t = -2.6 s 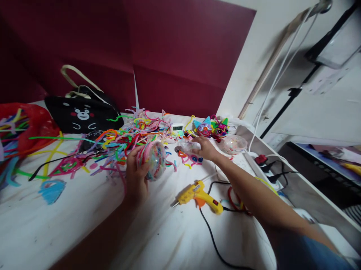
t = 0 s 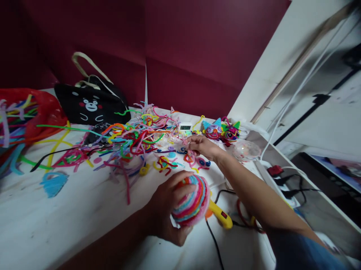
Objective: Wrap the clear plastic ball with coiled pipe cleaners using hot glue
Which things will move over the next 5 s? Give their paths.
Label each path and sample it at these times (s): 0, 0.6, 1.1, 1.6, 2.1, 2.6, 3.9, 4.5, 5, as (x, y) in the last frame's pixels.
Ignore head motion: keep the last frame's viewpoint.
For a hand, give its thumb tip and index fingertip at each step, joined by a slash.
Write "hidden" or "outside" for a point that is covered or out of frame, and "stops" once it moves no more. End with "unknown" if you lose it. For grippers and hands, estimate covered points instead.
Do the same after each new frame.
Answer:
clear plastic ball wrapped in colorful pipe cleaners: (191, 200) (187, 193) (189, 192) (185, 182) (184, 178) (181, 182) (184, 184) stops
short pink pipe cleaner: (191, 155) (228, 176) (214, 197) (213, 201) (212, 201) (213, 200) (203, 193) (204, 188) (207, 185)
left hand: (186, 223)/(196, 189) (186, 210)/(189, 174) (190, 207)/(192, 175) (187, 195)/(187, 169) (185, 187)/(183, 165) (183, 190)/(189, 170) (187, 185)/(184, 192) (183, 180)/(184, 185) (182, 180)/(182, 187)
right hand: (182, 145)/(183, 148) (219, 184)/(219, 185) (219, 203)/(209, 205) (218, 205)/(208, 208) (214, 207)/(209, 204) (213, 201)/(207, 197) (214, 201)/(210, 206) (219, 195)/(214, 199) (224, 192)/(217, 192)

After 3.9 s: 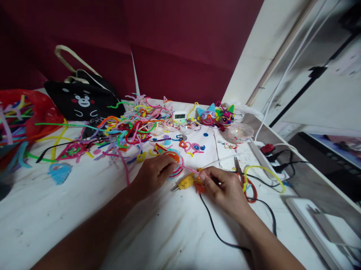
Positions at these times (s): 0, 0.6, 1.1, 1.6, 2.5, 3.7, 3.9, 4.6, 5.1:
clear plastic ball wrapped in colorful pipe cleaners: (174, 163) (174, 163) (174, 163) (174, 163) (173, 163) (186, 168) (189, 163) (185, 166) (188, 171)
short pink pipe cleaner: (192, 170) (193, 166) (195, 163) (199, 164) (215, 187) (212, 194) (210, 191) (198, 188) (206, 194)
left hand: (176, 164)/(175, 171) (172, 160)/(175, 165) (171, 160)/(172, 167) (177, 166)/(171, 180) (175, 174)/(174, 154) (183, 192)/(178, 143) (182, 187)/(180, 145) (189, 187)/(183, 152) (187, 199)/(185, 153)
right hand: (201, 176)/(199, 181) (206, 171)/(203, 175) (211, 168)/(205, 169) (220, 159)/(218, 163) (217, 161)/(219, 162) (201, 177)/(201, 178) (196, 181)/(196, 181) (182, 192)/(182, 194) (199, 183)/(198, 186)

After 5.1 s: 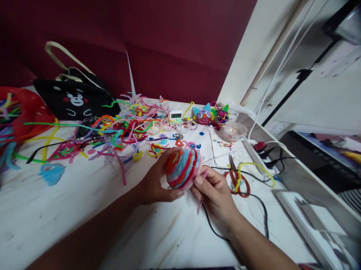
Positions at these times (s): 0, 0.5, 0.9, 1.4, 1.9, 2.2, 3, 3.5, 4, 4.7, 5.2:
clear plastic ball wrapped in colorful pipe cleaners: (184, 168) (186, 167) (185, 165) (183, 165) (182, 166) (184, 167) (187, 167) (189, 166) (191, 164) (188, 166) (186, 168)
short pink pipe cleaner: (201, 189) (202, 184) (197, 187) (198, 184) (200, 181) (201, 179) (204, 197) (201, 198) (205, 193) (203, 199) (200, 200)
left hand: (184, 195)/(181, 150) (180, 193)/(183, 150) (181, 188)/(182, 149) (183, 186)/(183, 150) (182, 187)/(181, 149) (183, 190)/(182, 152) (180, 193)/(182, 151) (183, 187)/(184, 154) (182, 179)/(183, 154) (188, 181)/(187, 154) (188, 182)/(185, 155)
right hand: (195, 179)/(193, 181) (186, 186)/(187, 186) (182, 188)/(181, 192) (179, 192)/(175, 195) (185, 186)/(185, 181) (189, 177)/(188, 184) (207, 160)/(209, 173) (200, 171)/(199, 179) (206, 162)/(202, 172) (206, 163)/(204, 171) (206, 163)/(197, 176)

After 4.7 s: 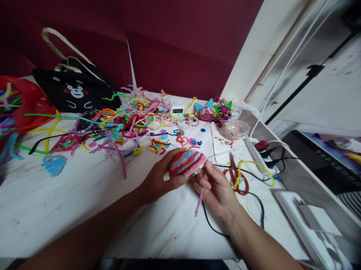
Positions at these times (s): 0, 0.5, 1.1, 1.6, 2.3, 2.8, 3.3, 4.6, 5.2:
clear plastic ball wrapped in colorful pipe cleaners: (187, 164) (186, 165) (184, 166) (184, 164) (185, 165) (186, 166) (184, 165) (169, 149) (161, 144)
short pink pipe cleaner: (201, 197) (199, 196) (198, 197) (197, 197) (197, 199) (196, 199) (196, 200) (184, 213) (184, 213)
yellow hot glue gun: hidden hidden hidden hidden hidden hidden hidden (189, 174) (194, 167)
left hand: (187, 178)/(187, 151) (187, 179)/(185, 152) (181, 166)/(186, 152) (188, 178)/(185, 153) (187, 179)/(186, 152) (187, 179)/(186, 154) (186, 175)/(185, 152) (173, 158)/(169, 139) (167, 152)/(162, 135)
right hand: (206, 161)/(203, 169) (206, 161)/(196, 173) (196, 166)/(200, 177) (200, 163)/(201, 175) (200, 163)/(203, 173) (191, 172)/(195, 180) (190, 173)/(190, 177) (202, 182)/(203, 182) (210, 175)/(207, 172)

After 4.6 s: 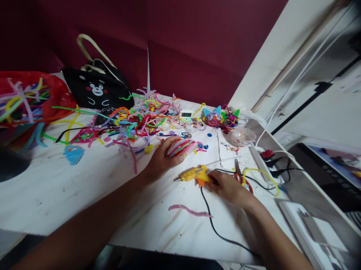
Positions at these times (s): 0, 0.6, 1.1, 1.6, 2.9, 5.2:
clear plastic ball wrapped in colorful pipe cleaners: (181, 149) (174, 143) (177, 147) (177, 147) (179, 150) (179, 151)
yellow hot glue gun: (196, 175) (200, 167) (217, 154) (230, 157) (213, 168) hidden
left hand: (185, 157)/(182, 139) (179, 151)/(175, 135) (180, 155)/(177, 139) (181, 157)/(177, 140) (182, 159)/(179, 142) (184, 160)/(180, 143)
right hand: (208, 183)/(208, 184) (218, 177)/(214, 173) (227, 171)/(228, 163) (226, 171)/(241, 168) (212, 183)/(211, 173) unknown

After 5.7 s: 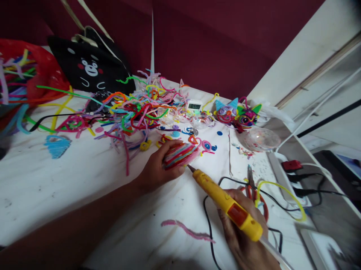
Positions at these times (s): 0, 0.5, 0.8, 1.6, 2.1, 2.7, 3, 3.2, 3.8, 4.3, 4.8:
clear plastic ball wrapped in colorful pipe cleaners: (181, 155) (182, 156) (182, 156) (181, 153) (177, 148) (180, 152) (184, 158) (188, 165) (188, 168) stops
short pink pipe cleaner: (188, 230) (188, 230) (188, 230) (188, 230) (188, 230) (182, 219) (209, 195) (208, 189) (201, 183) stops
yellow hot glue gun: hidden (234, 197) (236, 195) (244, 175) (214, 180) (216, 186) stops
left hand: (186, 169)/(183, 144) (185, 170)/(183, 144) (186, 169)/(183, 145) (183, 167)/(182, 142) (179, 159)/(177, 136) (184, 166)/(182, 140) (186, 173)/(187, 145) (189, 182)/(192, 151) (191, 184)/(195, 155) (191, 184)/(195, 155) (191, 185)/(192, 156)

